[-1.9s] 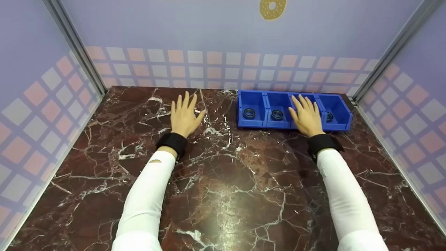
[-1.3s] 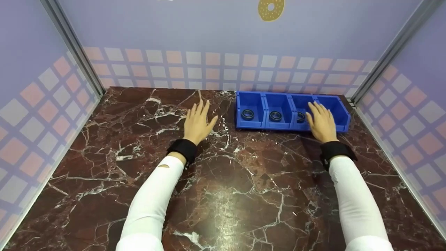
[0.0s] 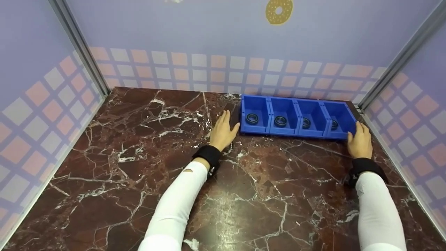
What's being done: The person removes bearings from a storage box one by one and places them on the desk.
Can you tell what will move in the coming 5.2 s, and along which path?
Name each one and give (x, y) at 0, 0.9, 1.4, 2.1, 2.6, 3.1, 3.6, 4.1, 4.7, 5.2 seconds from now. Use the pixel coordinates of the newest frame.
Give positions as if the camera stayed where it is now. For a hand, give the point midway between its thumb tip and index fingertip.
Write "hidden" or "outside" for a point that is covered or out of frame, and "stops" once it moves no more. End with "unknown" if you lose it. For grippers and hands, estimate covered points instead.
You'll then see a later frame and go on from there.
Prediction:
blue four-compartment storage bin: (298, 117) (298, 117) (298, 117) (298, 117) (297, 118) (295, 120) (293, 121) (290, 123) (285, 127) (279, 129)
black and silver ring bearing: (334, 125) (334, 125) (333, 125) (333, 124) (333, 125) (332, 127) (330, 128) (327, 131) (323, 134) (318, 136)
left hand: (231, 114) (238, 113) (240, 112) (241, 113) (239, 114) (238, 115) (235, 117) (231, 119) (226, 122) (220, 125)
right hand: (351, 124) (353, 124) (352, 123) (353, 122) (352, 124) (351, 125) (349, 127) (346, 129) (342, 132) (337, 135)

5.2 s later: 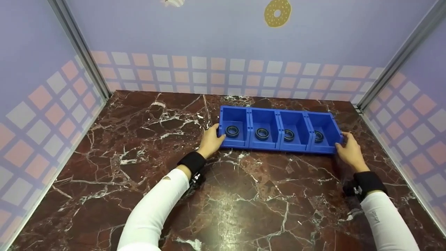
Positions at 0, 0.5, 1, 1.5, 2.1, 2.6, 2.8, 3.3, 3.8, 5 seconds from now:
blue four-compartment storage bin: (279, 130) (273, 133) (266, 134) (257, 137) (248, 139) (243, 140) (242, 140) stops
black and silver ring bearing: (318, 137) (312, 140) (306, 142) (298, 143) (291, 144) (286, 145) stops
left hand: (221, 127) (213, 129) (205, 131) (196, 134) (186, 136) (180, 138) (179, 139) (177, 139) stops
right hand: (336, 135) (330, 139) (325, 141) (317, 143) (309, 144) (304, 144) stops

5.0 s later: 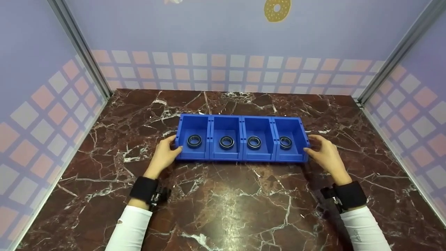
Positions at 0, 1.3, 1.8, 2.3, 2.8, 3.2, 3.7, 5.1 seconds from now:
right hand: (304, 140) (285, 137) (282, 141) stops

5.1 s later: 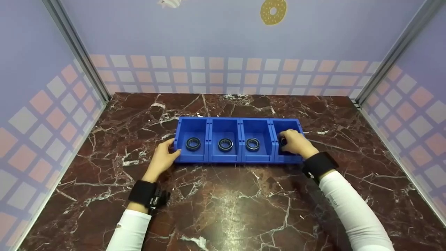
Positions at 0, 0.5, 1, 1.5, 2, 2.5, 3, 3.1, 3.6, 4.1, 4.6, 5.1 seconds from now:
black and silver ring bearing: (284, 142) (286, 140) (286, 139) (286, 136) (287, 135) (287, 135) (289, 137) (290, 137) (292, 140) (294, 145) (295, 152) (296, 159)
right hand: (278, 141) (279, 139) (280, 137) (281, 135) (280, 135) (280, 135) (282, 136) (282, 136) (284, 139) (285, 143) (286, 150) (287, 157)

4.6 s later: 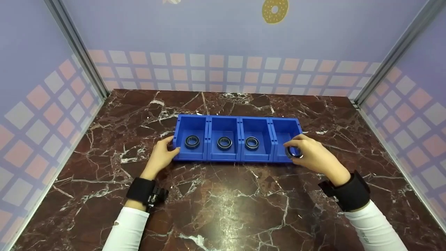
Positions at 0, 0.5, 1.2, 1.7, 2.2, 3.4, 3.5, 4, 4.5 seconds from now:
black and silver ring bearing: (295, 151) (296, 159) (297, 169) (298, 176) (296, 183) (295, 191) stops
right hand: (285, 150) (286, 156) (288, 167) (289, 174) (287, 181) (285, 191) stops

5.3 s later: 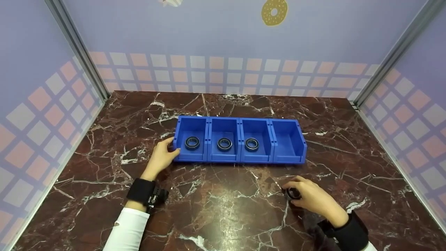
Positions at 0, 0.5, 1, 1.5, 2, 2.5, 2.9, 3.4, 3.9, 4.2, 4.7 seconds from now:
right hand: (284, 192) (286, 189) (286, 182) (286, 175) (281, 167) (277, 156) (273, 148) (267, 139) (262, 134) (257, 133) (251, 134)

